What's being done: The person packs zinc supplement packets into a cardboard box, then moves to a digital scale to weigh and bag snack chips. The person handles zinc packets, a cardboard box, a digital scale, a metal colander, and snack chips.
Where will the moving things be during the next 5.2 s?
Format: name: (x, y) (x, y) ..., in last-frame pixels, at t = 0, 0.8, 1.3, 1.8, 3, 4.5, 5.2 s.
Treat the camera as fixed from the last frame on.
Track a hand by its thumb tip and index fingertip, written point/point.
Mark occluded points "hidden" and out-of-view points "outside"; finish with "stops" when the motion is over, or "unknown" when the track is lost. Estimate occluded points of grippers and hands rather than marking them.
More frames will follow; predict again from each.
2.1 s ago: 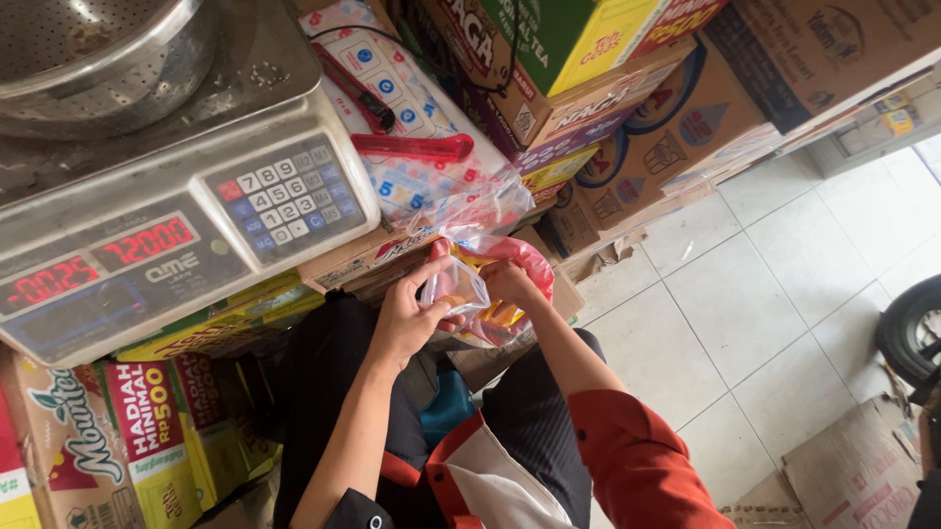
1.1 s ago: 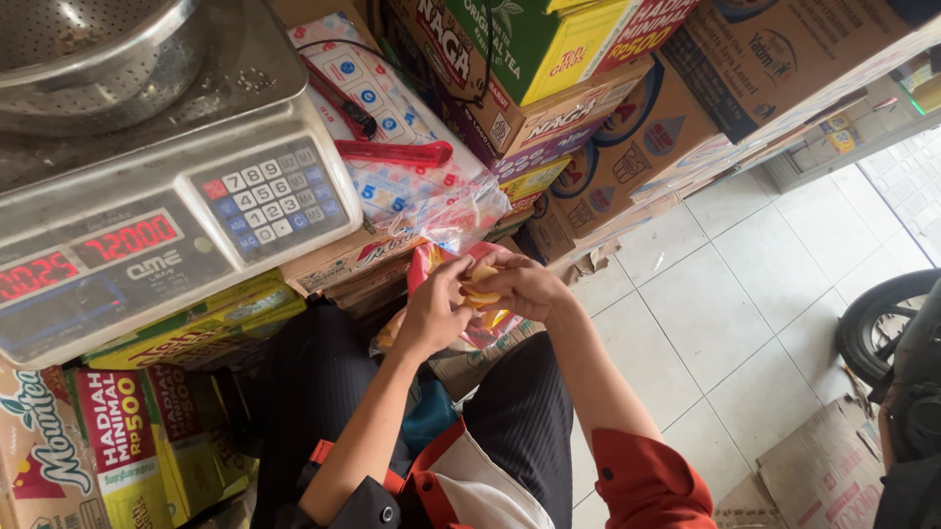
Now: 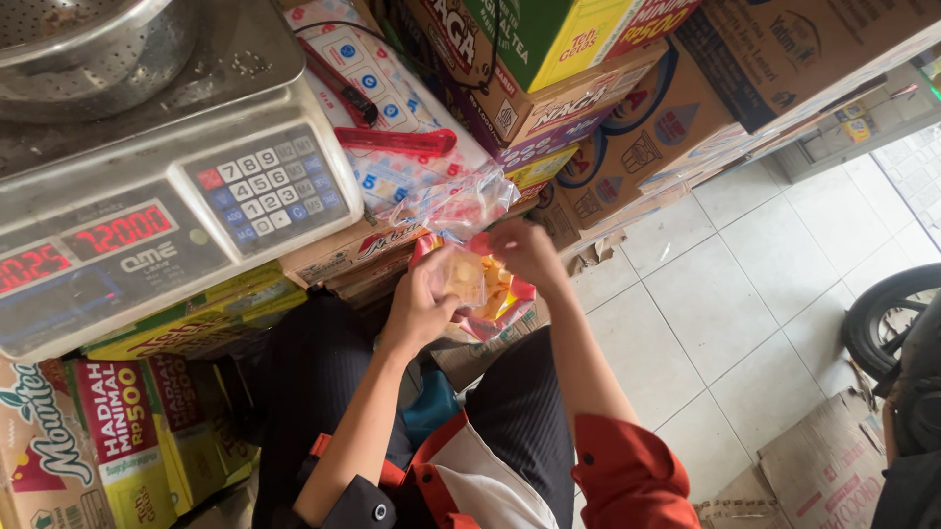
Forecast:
small clear plastic bag of chips: (460, 279) (443, 287) (439, 290) (441, 288) (461, 280) (447, 282) (444, 276)
left hand: (454, 298)/(453, 244) (441, 304)/(441, 254) (435, 308)/(435, 257) (433, 310)/(435, 257) (458, 299)/(457, 251) (440, 306)/(442, 252) (434, 301)/(437, 246)
right hand: (498, 251)/(486, 237) (454, 255)/(427, 251) (469, 257)/(437, 256) (466, 287)/(459, 277) (479, 232)/(467, 242) (436, 265)/(422, 254) (441, 260)/(432, 241)

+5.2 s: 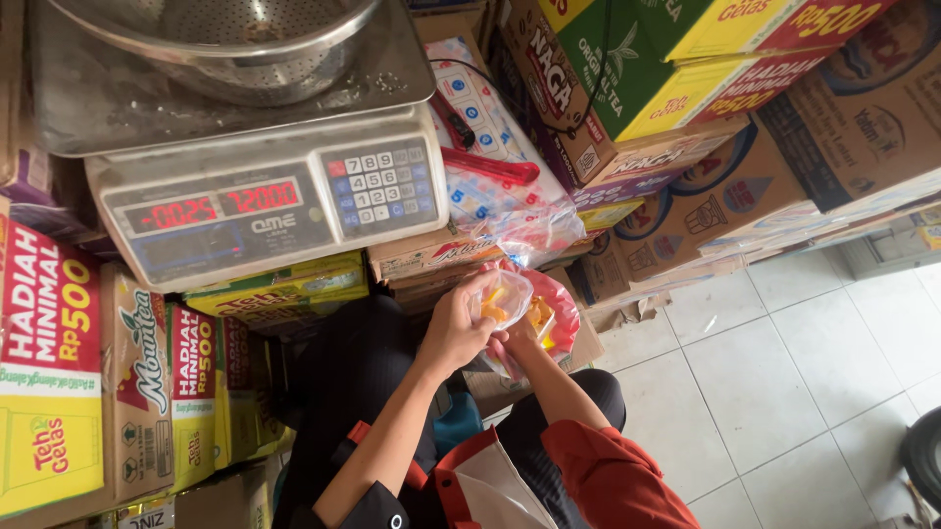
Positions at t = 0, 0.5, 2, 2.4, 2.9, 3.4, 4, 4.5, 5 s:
small clear plastic bag of chips: (501, 300) (498, 303) (525, 297) (527, 295) (526, 294) (532, 295) (530, 292) stops
handful of yellow chips: hidden hidden (565, 284) (553, 278) (551, 275) (558, 274) (569, 264) hidden hidden
left hand: (488, 321)/(499, 271) (487, 321)/(495, 273) (535, 305)/(536, 269) (541, 310)/(541, 267) (540, 305)/(539, 266) (539, 311)/(543, 265) (534, 308)/(537, 267) stops
right hand: (493, 288)/(486, 269) (510, 314)/(514, 279) (565, 310)/(551, 274) (543, 307)/(547, 265) (534, 300)/(551, 262) (536, 283)/(555, 271) (542, 256)/(553, 259) (566, 249)/(558, 260) (587, 269)/(549, 257)

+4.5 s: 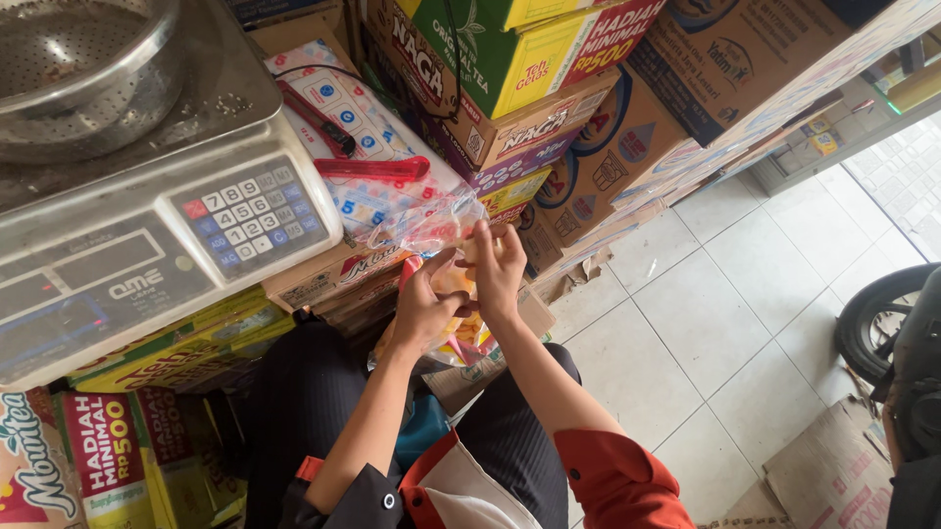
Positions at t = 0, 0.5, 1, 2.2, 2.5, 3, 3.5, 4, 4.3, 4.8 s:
small clear plastic bag of chips: (454, 281) (447, 276) (436, 280) (409, 288) (358, 290) (279, 311) (256, 316) (248, 326) (254, 330) (258, 336)
perforated metal colander: (73, 71) (73, 71) (73, 71) (73, 71) (73, 71) (73, 71) outside outside outside outside
left hand: (464, 297)/(455, 250) (465, 298)/(451, 248) (454, 298)/(440, 247) (382, 293)/(407, 244) (339, 304)/(354, 246) (253, 336)/(263, 267) (235, 347)/(236, 280) (228, 357)/(230, 289) (233, 357)/(235, 289) (241, 362)/(242, 294)
right hand: (480, 228)/(476, 241) (502, 244)/(464, 241) (480, 261)/(468, 220) (455, 262)/(452, 242) (397, 231)/(389, 208) (180, 130)/(109, 40) (98, 33)/outside (139, 115)/(110, 77) (201, 26)/outside (323, 89)/(315, 96)

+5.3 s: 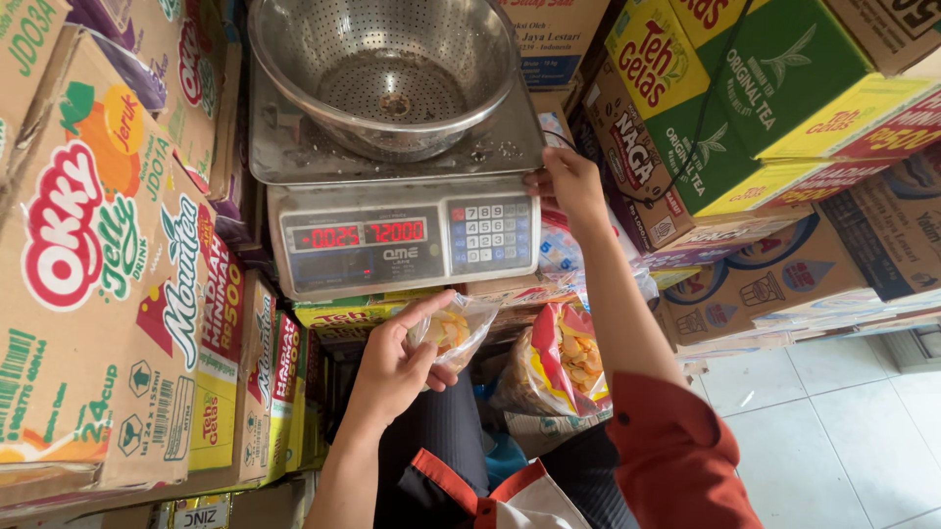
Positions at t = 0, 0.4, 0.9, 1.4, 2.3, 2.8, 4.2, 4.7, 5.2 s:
small clear plastic bag of chips: (451, 331) (458, 331) (454, 327) (449, 315) (508, 303) (509, 12) (408, 98) stops
left hand: (430, 347)/(450, 294) (437, 344)/(459, 294) (435, 341)/(452, 289) (430, 329)/(446, 280) (482, 301)/(516, 240) outside (367, 71)/(377, 42) (541, 233)/(553, 219) (532, 402)/(556, 380)
right hand: (549, 155)/(539, 154) (535, 268)/(533, 246) (518, 306)/(526, 254) (520, 293)/(523, 255) (463, 379)/(464, 330) (420, 103)/(430, 41) (475, 76)/(461, 44) (574, 255)/(566, 229) (547, 387)/(543, 369)

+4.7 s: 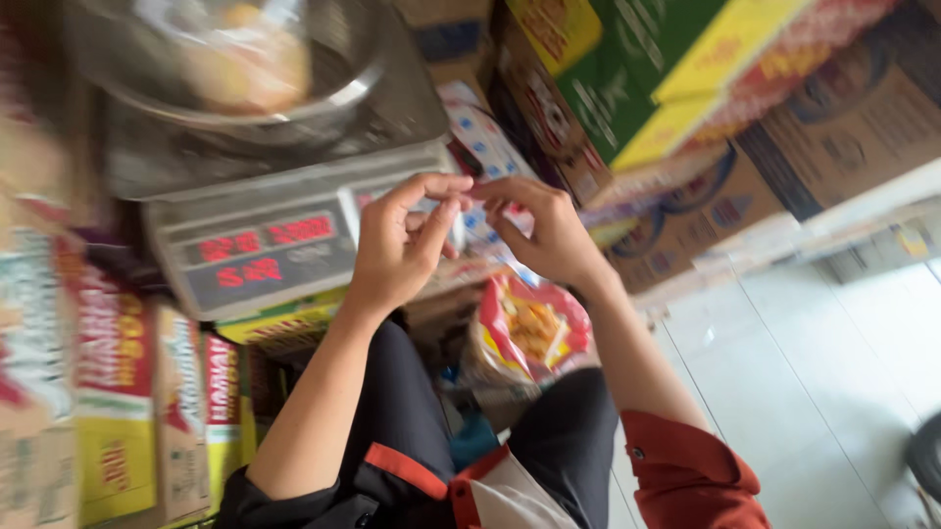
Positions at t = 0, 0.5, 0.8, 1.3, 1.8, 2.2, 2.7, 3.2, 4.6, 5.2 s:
left hand: (453, 205)/(465, 190) (495, 376)/(516, 350) (491, 383)/(500, 376) (505, 404)/(511, 371) (517, 405)/(517, 364) (515, 360)/(505, 332) (512, 308)/(537, 306) (512, 310)/(525, 306) (499, 312)/(516, 310) (496, 299)/(519, 301)
right hand: (496, 223)/(482, 198) (512, 357)/(507, 340) (513, 365)/(512, 317) (507, 352)/(517, 327) (517, 338)/(507, 324) (529, 354)/(520, 317) (547, 325)/(558, 302) (571, 317)/(541, 311) (553, 331)/(548, 315) (534, 355)/(555, 308)

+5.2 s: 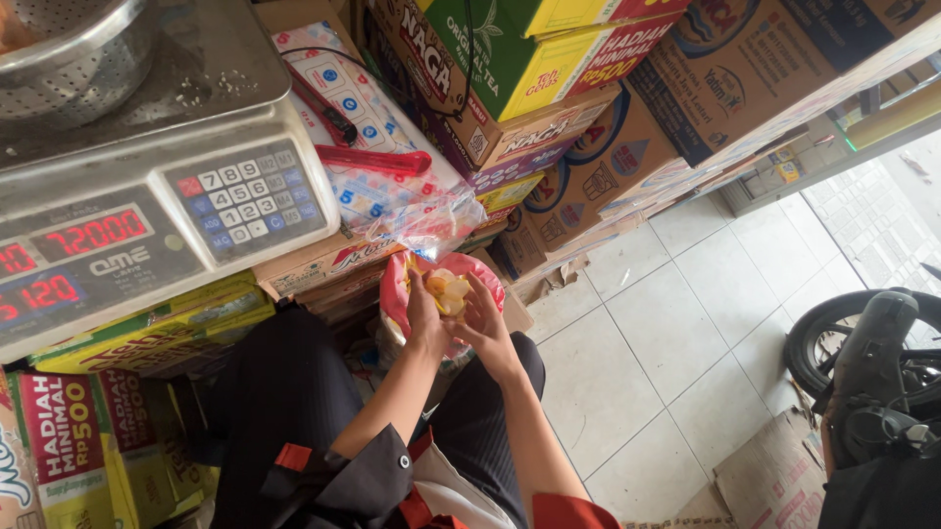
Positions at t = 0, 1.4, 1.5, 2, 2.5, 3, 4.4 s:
small clear plastic bag of chips: (10, 26) (10, 26) (10, 26) (10, 26) (10, 26) outside outside
handful of yellow chips: (447, 291) (479, 290) (490, 286) (470, 254) (259, 61) outside hidden
left hand: (408, 271)/(434, 269) (419, 257)/(448, 262) (430, 257)/(456, 262) (420, 251)/(435, 249) outside outside outside
right hand: (450, 327)/(468, 275) (474, 289)/(480, 263) (488, 285)/(493, 259) (465, 257)/(458, 207) (259, 61)/outside outside outside

